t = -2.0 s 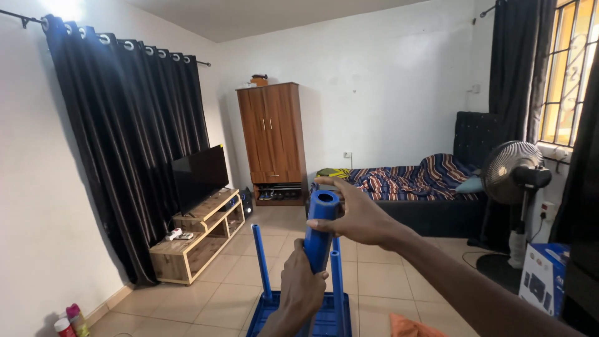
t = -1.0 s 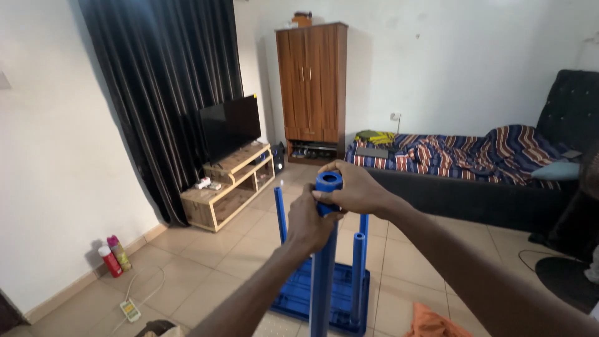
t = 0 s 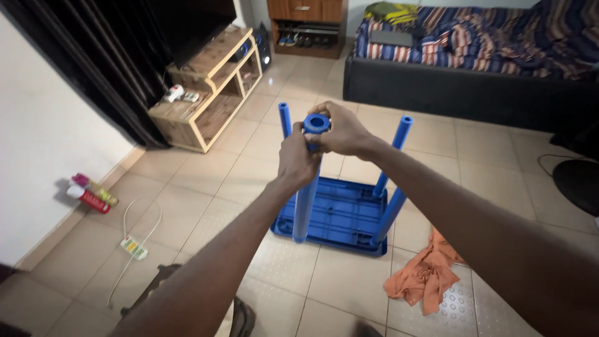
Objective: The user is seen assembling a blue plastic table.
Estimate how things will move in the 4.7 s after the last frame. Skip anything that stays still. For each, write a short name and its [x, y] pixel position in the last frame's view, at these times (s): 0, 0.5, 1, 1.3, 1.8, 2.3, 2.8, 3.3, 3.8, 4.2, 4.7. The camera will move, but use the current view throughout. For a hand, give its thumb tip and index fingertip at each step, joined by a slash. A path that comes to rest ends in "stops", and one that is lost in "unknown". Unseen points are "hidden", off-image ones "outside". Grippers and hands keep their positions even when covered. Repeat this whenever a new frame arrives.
blue plastic table leg: [306, 195] [292, 153] [303, 136] [304, 143] [276, 154] [273, 158] [269, 151] [276, 156] [270, 154] [266, 153] [260, 151]
left hand: [324, 145]/[308, 125] [301, 123]/[290, 108] [304, 141]/[302, 132] [300, 146]/[304, 136] [291, 155]/[291, 145] [284, 163]/[286, 153] [264, 154]/[270, 148] [268, 139]/[273, 155] [265, 133]/[273, 149] [266, 134]/[271, 147] [263, 144]/[268, 154]
right hand: [308, 137]/[313, 113] [292, 113]/[296, 102] [304, 138]/[308, 132] [303, 150]/[305, 150] [290, 154]/[294, 155] [284, 158]/[288, 159] [263, 152]/[266, 156] [283, 152]/[279, 161] [279, 146]/[279, 154] [281, 142]/[278, 148] [280, 148]/[278, 155]

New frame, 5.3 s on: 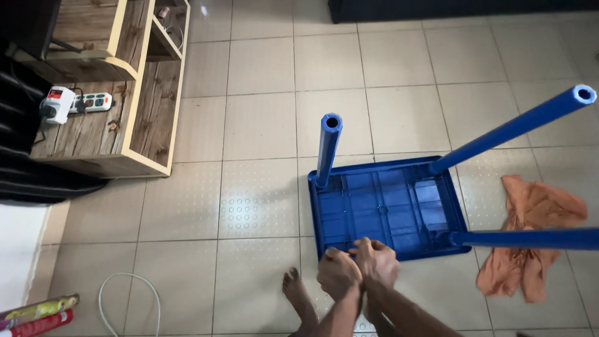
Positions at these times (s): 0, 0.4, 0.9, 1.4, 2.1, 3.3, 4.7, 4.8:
blue plastic table leg: [344, 253] [333, 245] [336, 244] [338, 243] [345, 248] [328, 307] [326, 239] [329, 232]
left hand: [330, 252]/[346, 263] [334, 251]/[346, 261] [328, 253]/[342, 261] [325, 251]/[339, 261] [327, 255]/[343, 263] [320, 248]/[326, 282] [321, 216]/[325, 244] [319, 212]/[324, 241]
right hand: [365, 243]/[358, 249] [368, 243]/[362, 248] [362, 244]/[357, 250] [359, 242]/[353, 247] [362, 247]/[356, 253] [363, 285]/[343, 287] [341, 265]/[332, 269] [340, 263]/[331, 266]

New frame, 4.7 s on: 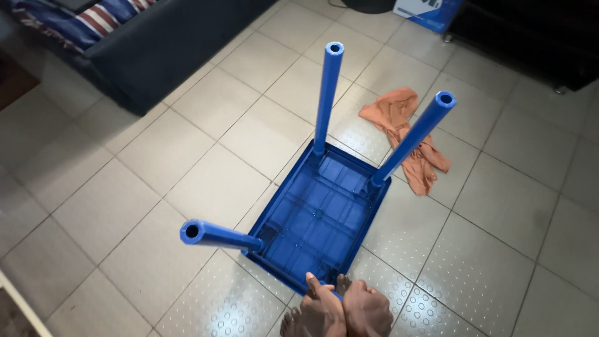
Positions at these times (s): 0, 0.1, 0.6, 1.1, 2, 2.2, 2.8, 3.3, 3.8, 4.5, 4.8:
blue plastic table leg: [335, 294] [331, 285] [321, 282] [330, 282] [388, 305] [388, 305] [388, 305] [388, 305] [388, 305] [388, 305] [325, 236]
blue plastic table: [316, 215] [316, 215] [316, 215] [316, 215] [316, 215] [316, 215] [316, 215] [316, 215] [316, 215] [327, 212] [333, 206]
left hand: [307, 271]/[333, 287] [302, 270]/[330, 286] [303, 275]/[329, 287] [306, 274]/[332, 283] [337, 260]/[325, 270] [376, 245]/[356, 250] [387, 231]/[373, 229] [372, 252]/[360, 249] [366, 276]/[355, 271] [339, 263]/[338, 257] [341, 256]/[340, 250]
right hand: [361, 288]/[358, 297] [358, 287]/[355, 297] [353, 279]/[345, 289] [354, 277]/[351, 288] [351, 268]/[347, 276] [374, 253]/[371, 259] [386, 226]/[390, 223] [376, 236]/[373, 234] [372, 247]/[354, 239] [353, 237]/[345, 238] [355, 235]/[349, 235]

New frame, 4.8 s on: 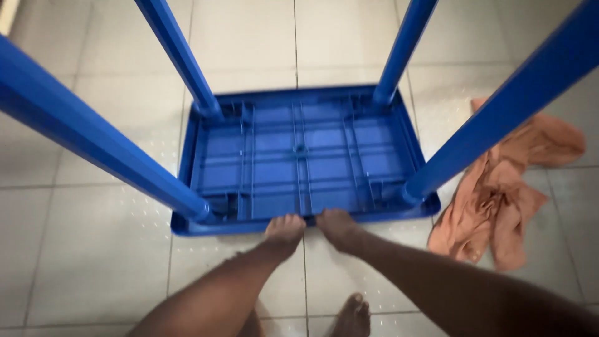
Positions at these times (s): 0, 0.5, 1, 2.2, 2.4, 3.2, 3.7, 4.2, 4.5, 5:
blue plastic table leg: [103, 145] hidden hidden outside outside outside outside outside stops
blue plastic table: [300, 153] [298, 169] [291, 209] [275, 146] [286, 118] [309, 93] [297, 68] [294, 82] stops
left hand: [293, 235]/[299, 227] [283, 238]/[290, 234] [280, 221]/[286, 219] [264, 143]/[268, 146] [267, 128]/[271, 128] [274, 95]/[275, 88] [280, 127]/[245, 57] [228, 105]/[167, 34] [245, 109]/[233, 42] [281, 127]/[296, 59]
right hand: [331, 230]/[324, 223] [348, 228]/[334, 221] [351, 228]/[345, 205] [353, 153]/[326, 117] [353, 131]/[327, 98] [357, 117]/[333, 67] [368, 114]/[337, 33] [375, 103]/[383, 18] [344, 91]/[356, 24] [351, 110]/[375, 20]

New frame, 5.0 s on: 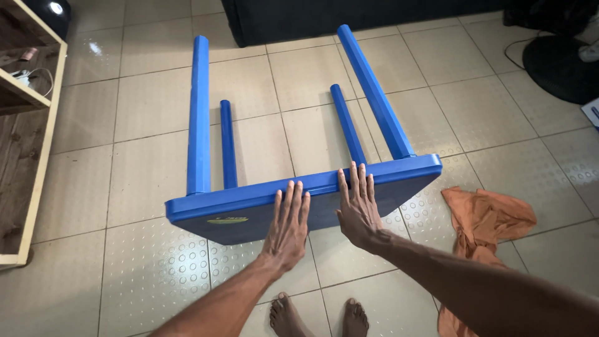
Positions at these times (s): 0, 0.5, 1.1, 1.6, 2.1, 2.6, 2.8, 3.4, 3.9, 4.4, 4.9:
blue plastic table leg: [199, 117] [199, 117] [199, 117] [199, 117] [191, 130] [179, 128] [181, 112] [194, 14] hidden hidden hidden
blue plastic table: [307, 201] [307, 201] [307, 201] [307, 201] [314, 218] [317, 225] [329, 213] [326, 137] [348, 89] [418, 71] [376, 44]
left hand: [299, 226]/[305, 191] [344, 248]/[360, 219] [401, 239]/[397, 217] [355, 216]/[341, 223] [324, 236]/[291, 197] [305, 224]/[293, 191] [314, 202]/[299, 164] [332, 17]/outside outside outside outside
right hand: [337, 211]/[343, 169] [386, 212]/[401, 171] [414, 202]/[412, 159] [355, 207]/[347, 168] [318, 221]/[312, 194] [330, 219]/[329, 204] [343, 201]/[344, 183] [350, 23]/[337, 39] outside outside outside

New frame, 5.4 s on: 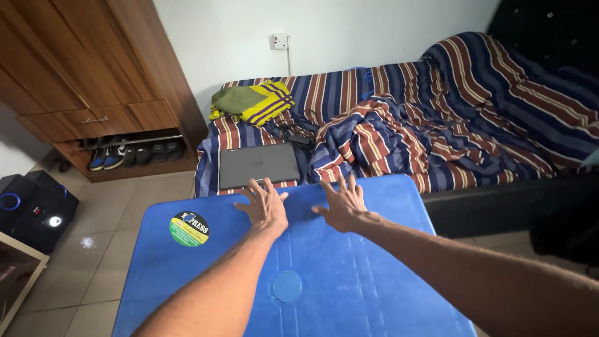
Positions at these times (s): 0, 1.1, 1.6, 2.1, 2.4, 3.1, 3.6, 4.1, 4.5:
left hand: [287, 194]/[264, 182] [264, 266]/[264, 206] [266, 262]/[266, 209] [264, 267]/[262, 204] [265, 267]/[261, 206] [256, 267]/[255, 202] [290, 254]/[270, 227] [335, 283]/[302, 308] [336, 272]/[301, 282]
right hand: [314, 208]/[324, 176] [332, 259]/[311, 201] [332, 268]/[314, 209] [317, 266]/[311, 203] [320, 263]/[311, 201] [320, 268]/[313, 202] [340, 229]/[356, 244] [351, 288]/[350, 290] [335, 247]/[354, 214]

